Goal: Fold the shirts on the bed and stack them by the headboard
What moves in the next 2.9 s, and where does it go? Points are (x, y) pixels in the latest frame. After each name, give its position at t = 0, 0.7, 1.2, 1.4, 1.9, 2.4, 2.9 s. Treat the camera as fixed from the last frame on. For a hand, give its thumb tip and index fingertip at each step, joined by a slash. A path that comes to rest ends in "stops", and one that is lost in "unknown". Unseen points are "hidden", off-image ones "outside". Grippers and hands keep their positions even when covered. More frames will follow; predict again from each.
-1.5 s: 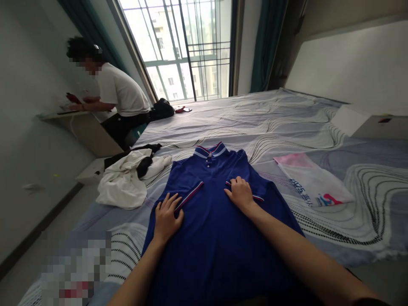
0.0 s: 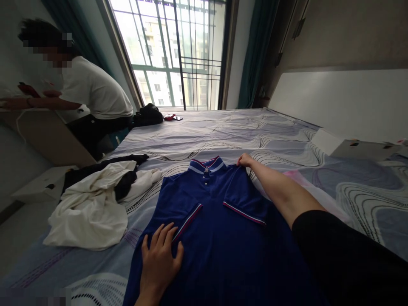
blue polo shirt: (214, 247) (206, 240) (211, 247) (211, 251) (214, 255) (217, 268) (218, 274)
left hand: (177, 243)/(178, 230) (174, 246)/(179, 231) (176, 245)/(180, 229) (177, 243)/(180, 229) (177, 243)/(178, 228) (171, 250)/(178, 230) (173, 247)/(178, 232)
right hand: (235, 162)/(237, 162) (187, 163)/(187, 162) (198, 173)/(202, 165) (244, 192)/(245, 183) (269, 204)/(261, 199) (275, 221)/(260, 207) (257, 226)/(248, 218)

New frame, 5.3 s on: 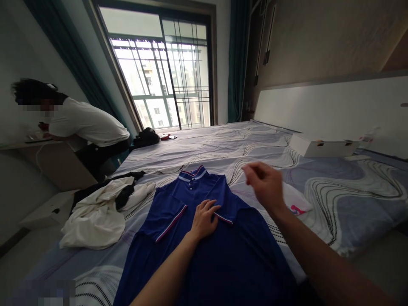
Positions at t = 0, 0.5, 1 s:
blue polo shirt: (204, 251) (206, 234) (199, 235)
left hand: (217, 217)/(222, 207) (208, 204)/(210, 200) (206, 205)/(210, 200)
right hand: (240, 171)/(236, 169) (216, 177)/(215, 174) (207, 174)/(209, 173)

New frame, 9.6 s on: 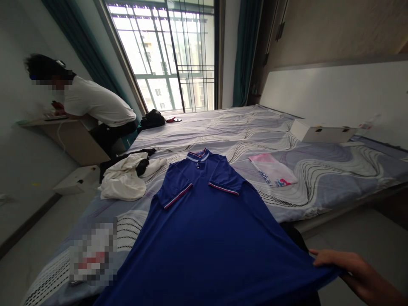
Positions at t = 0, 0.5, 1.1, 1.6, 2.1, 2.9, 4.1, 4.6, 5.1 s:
blue polo shirt: (204, 238) (203, 226) (202, 212) (201, 205) (201, 195) (202, 195) (202, 212) stops

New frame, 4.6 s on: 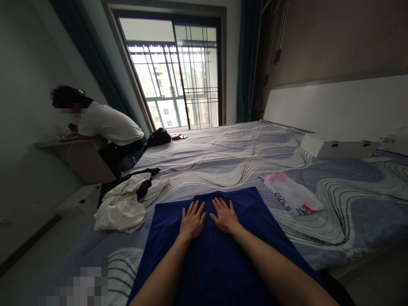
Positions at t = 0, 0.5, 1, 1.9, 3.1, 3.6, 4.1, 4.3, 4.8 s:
blue polo shirt: (210, 247) (211, 247) (212, 247) (210, 253) (214, 260) (214, 260) (213, 263) (211, 251) (210, 239)
left hand: (205, 214)/(204, 204) (170, 205)/(168, 201) (162, 202)/(157, 203) outside/(139, 296) unknown
right hand: (211, 214)/(212, 201) (236, 194)/(237, 187) (249, 191)/(250, 184) (287, 244)/(281, 227) (326, 292)/(313, 277) (323, 300)/(311, 282) (324, 257)/(318, 257) (281, 210)/(279, 211) (262, 197)/(261, 199)

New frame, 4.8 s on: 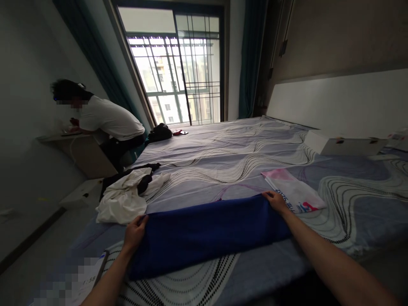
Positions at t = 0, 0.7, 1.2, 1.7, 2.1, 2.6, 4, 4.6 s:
blue polo shirt: (209, 232) (209, 227) (207, 230) (210, 231) (210, 230) (210, 231) (214, 225) (211, 228)
left hand: (150, 215)/(151, 216) (169, 225)/(167, 214) (153, 227)/(152, 223) (152, 228)/(152, 222) (151, 229)/(150, 219) (145, 228)/(145, 225) (165, 212)/(167, 199) (177, 218)/(174, 207)
right hand: (262, 193)/(261, 195) (275, 208)/(275, 210) (260, 220)/(268, 230) (260, 214)/(263, 206) (272, 208)/(271, 197) (270, 211)/(266, 200) (260, 195)/(257, 183) (239, 207)/(242, 195)

